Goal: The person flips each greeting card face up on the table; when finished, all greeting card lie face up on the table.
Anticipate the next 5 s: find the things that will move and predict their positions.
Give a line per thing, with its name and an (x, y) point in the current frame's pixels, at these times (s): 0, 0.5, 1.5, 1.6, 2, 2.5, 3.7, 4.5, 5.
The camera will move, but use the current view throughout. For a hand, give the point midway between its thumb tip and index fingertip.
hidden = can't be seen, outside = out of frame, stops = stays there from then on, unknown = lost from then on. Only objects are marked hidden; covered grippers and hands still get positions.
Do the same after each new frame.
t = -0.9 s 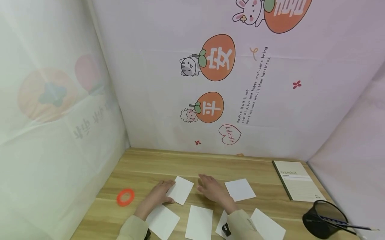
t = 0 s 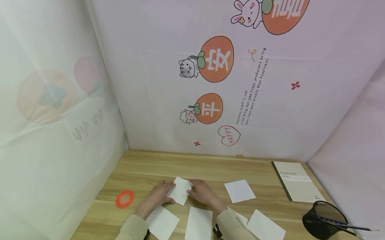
black floral greeting card with white back: (180, 191) (180, 190) (180, 190) (180, 190) (181, 189) (181, 190) (180, 187) (179, 181) (180, 180)
left hand: (178, 194) (178, 194) (178, 194) (178, 194) (178, 194) (178, 193) (175, 193) (173, 186) (173, 182)
right hand: (192, 186) (192, 185) (192, 184) (192, 184) (194, 183) (196, 183) (195, 185) (195, 178) (195, 177)

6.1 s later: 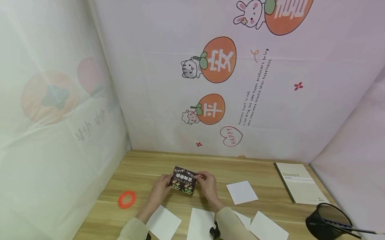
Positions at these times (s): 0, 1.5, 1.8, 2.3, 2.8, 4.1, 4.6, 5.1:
left hand: (176, 181) (176, 185) (176, 188) (176, 188) (177, 187) (217, 188) (230, 192) (238, 198)
right hand: (200, 176) (197, 174) (195, 175) (194, 176) (195, 176) (233, 178) (246, 183) (250, 187)

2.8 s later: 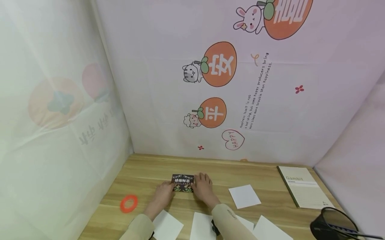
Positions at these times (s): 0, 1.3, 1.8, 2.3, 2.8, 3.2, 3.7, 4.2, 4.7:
left hand: (179, 190) (219, 191) (232, 196) (240, 202) stops
right hand: (197, 180) (235, 181) (248, 186) (253, 190) (252, 191) (251, 191) (253, 188) (258, 188) (257, 192)

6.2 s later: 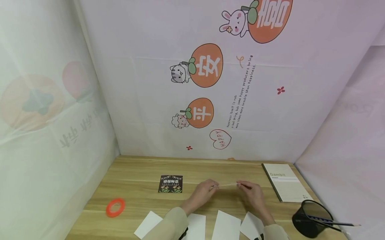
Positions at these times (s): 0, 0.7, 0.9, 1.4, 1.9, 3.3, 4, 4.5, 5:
white greeting card with red Chinese characters: (226, 185) (223, 181) (222, 180) (218, 177) (209, 179) (204, 180) stops
left hand: (222, 188) (216, 178) (215, 175) (211, 175) (202, 180) (201, 189) (201, 190) (207, 194) (216, 203)
right hand: (241, 184) (239, 186) (238, 185) (234, 183) (225, 184) (220, 185) (220, 186) (226, 188) (230, 188)

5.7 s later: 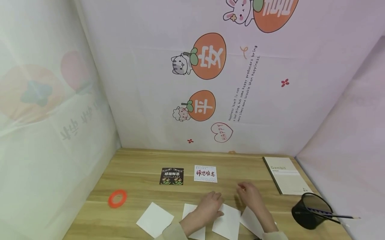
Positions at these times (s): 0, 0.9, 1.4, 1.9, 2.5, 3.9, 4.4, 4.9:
white Happy Birthday greeting card: (253, 223) (253, 223) (258, 222) (256, 219) (257, 218) (259, 216) (261, 216) (259, 212)
left hand: (227, 208) (257, 224) (254, 223) stops
right hand: (242, 187) (272, 214) (273, 219) (272, 220) (275, 221) (284, 219) stops

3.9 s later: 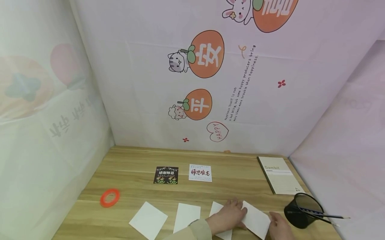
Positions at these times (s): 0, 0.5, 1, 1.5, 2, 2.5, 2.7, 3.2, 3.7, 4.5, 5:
white Happy Birthday greeting card: (256, 219) (257, 219) (256, 214) (257, 211) (254, 206) (251, 199) (250, 195) (247, 188) (240, 185) (235, 177) (235, 175)
left hand: (250, 220) (250, 221) (248, 220) (246, 214) (246, 204) (242, 193) (239, 189) (235, 182) (233, 186) (229, 181) (227, 181)
right hand: (277, 218) (275, 218) (275, 217) (276, 214) (276, 209) (273, 204) (270, 202) (265, 197) (258, 191) (252, 185) (252, 180)

